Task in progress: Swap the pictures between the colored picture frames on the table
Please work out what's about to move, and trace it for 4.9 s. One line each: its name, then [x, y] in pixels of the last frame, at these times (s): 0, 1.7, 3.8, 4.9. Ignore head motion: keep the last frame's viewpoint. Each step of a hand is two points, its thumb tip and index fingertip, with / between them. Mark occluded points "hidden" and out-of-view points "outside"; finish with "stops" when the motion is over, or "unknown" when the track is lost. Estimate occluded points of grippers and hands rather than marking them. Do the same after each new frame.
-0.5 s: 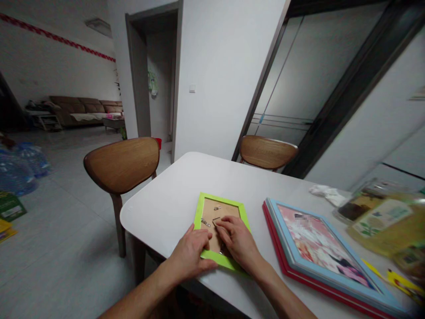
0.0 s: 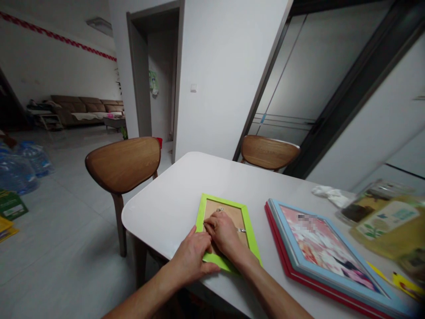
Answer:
lime green picture frame: [226, 235] hidden [235, 181] [235, 181]
left hand: [219, 272]/[213, 254] [316, 276]/[268, 220] [207, 184]/[201, 172] [238, 156]/[251, 190]

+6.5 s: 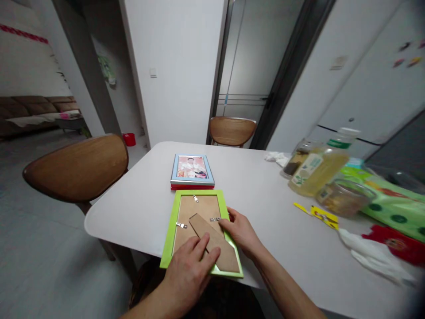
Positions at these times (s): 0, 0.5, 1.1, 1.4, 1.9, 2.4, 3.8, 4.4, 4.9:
brown backing board with stand: [201, 230] [196, 228] [194, 227] [193, 225] [193, 227] [194, 228] [171, 221] [144, 225] [137, 224]
left hand: [205, 269]/[218, 248] [193, 253]/[193, 228] [177, 236]/[174, 214] [175, 233]/[174, 213] [175, 234]/[174, 213] [175, 234]/[175, 212] [159, 212]/[161, 215] [135, 216]/[132, 204] [233, 253]/[231, 223]
right hand: [221, 221]/[215, 209] [221, 221]/[218, 207] [213, 214]/[209, 208] [179, 222]/[178, 224] [191, 203]/[190, 204] [194, 201]/[191, 197] [195, 216]/[194, 203] [225, 214]/[227, 198] [220, 207]/[224, 190]

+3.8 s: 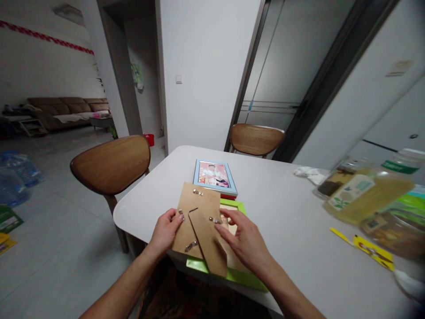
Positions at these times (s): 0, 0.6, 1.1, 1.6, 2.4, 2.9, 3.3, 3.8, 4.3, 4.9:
brown backing board with stand: [201, 226] [169, 225] [167, 224] [167, 224] [167, 224] [167, 224] [167, 224] [167, 224] [166, 226] [189, 223]
photo of girl in green dress with cream back: hidden [226, 236] [227, 230] [192, 223] [193, 227] [213, 219] [238, 239] [235, 236] [229, 234] [233, 236]
left hand: [184, 215]/[184, 218] [158, 215]/[156, 203] [263, 271]/[261, 239] [167, 229]/[169, 216] [189, 260]/[202, 233] [204, 226]/[207, 214] [217, 270]/[216, 236] [222, 285]/[223, 252] [171, 260]/[175, 228] [186, 254]/[185, 233]
right hand: [220, 224]/[219, 211] [248, 227]/[250, 210] [248, 220]/[250, 201] [254, 227]/[254, 216] [210, 221]/[207, 212] [232, 212]/[223, 203] [250, 223]/[240, 208] [244, 217]/[241, 213] [216, 224]/[215, 214] [208, 247]/[198, 223]

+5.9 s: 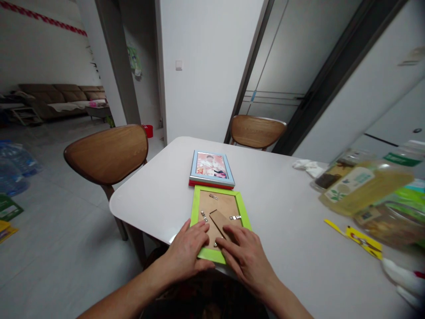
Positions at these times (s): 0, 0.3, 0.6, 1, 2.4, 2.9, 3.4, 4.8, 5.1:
lime green picture frame: [220, 223] [220, 223] [220, 226] [220, 226] [219, 225] [219, 229] [218, 219] [282, 218] [279, 212]
left hand: [211, 271]/[209, 248] [212, 269]/[208, 248] [212, 270]/[207, 249] [212, 269]/[207, 249] [210, 268]/[208, 249] [224, 274]/[223, 247] [228, 264]/[226, 221] [264, 234]/[258, 213] [262, 233]/[259, 216]
right hand: [225, 248]/[217, 239] [223, 259]/[214, 248] [240, 223]/[235, 218] [241, 222]/[235, 219] [214, 193]/[216, 196] [246, 204]/[244, 202] [236, 210]/[220, 207] [307, 219]/[305, 210] [303, 214]/[300, 206]

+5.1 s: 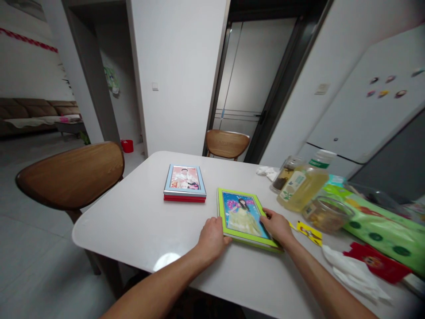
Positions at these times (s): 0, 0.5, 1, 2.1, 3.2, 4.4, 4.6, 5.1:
light blue picture frame: [185, 179] [184, 180] [181, 202] [180, 245] [185, 246] [181, 242] [182, 240] [181, 248]
brown backing board with stand: hidden hidden hidden [175, 244] [177, 244] [173, 240] [174, 239] [166, 230]
pink portrait photo with cream back: [185, 178] [184, 179] [184, 201] hidden hidden hidden hidden hidden
left hand: [230, 240]/[227, 224] [184, 202]/[181, 204] [171, 209]/[171, 202] [193, 289]/[199, 263] [156, 242]/[161, 222] [156, 243]/[161, 222] [156, 243]/[162, 222] [161, 227]/[163, 226]
right hand: [264, 217]/[262, 210] [190, 197]/[190, 187] [187, 214]/[190, 201] [201, 235]/[203, 224] [176, 212]/[176, 211] [178, 252]/[175, 245] [182, 248]/[183, 232] [181, 237]/[181, 224]

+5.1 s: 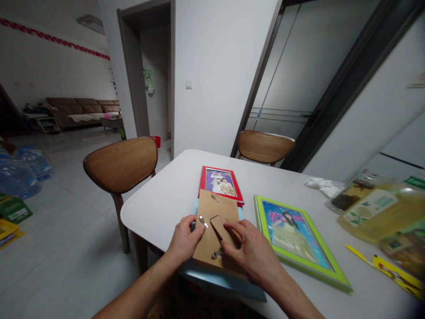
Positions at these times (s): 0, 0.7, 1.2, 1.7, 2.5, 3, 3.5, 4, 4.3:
light blue picture frame: [224, 251] [224, 245] [230, 241] [227, 245] stops
brown backing board with stand: [218, 230] [167, 227] [163, 228] stops
pink portrait photo with cream back: hidden [224, 242] [224, 228] [185, 227] [185, 224] [219, 228] [229, 237] [232, 238] [228, 239]
left hand: [203, 224]/[204, 224] [154, 217]/[153, 207] [243, 264]/[246, 230] [167, 236]/[166, 225] [185, 249]/[197, 228] [199, 233]/[195, 215] [211, 286]/[215, 255] [210, 284]/[214, 257] [211, 285]/[215, 269]
right hand: [225, 240]/[223, 226] [251, 246]/[251, 228] [246, 231]/[254, 211] [249, 242]/[252, 231] [203, 221]/[205, 208] [237, 224]/[231, 212] [244, 224]/[237, 214] [245, 224]/[240, 211] [240, 225]/[239, 213]

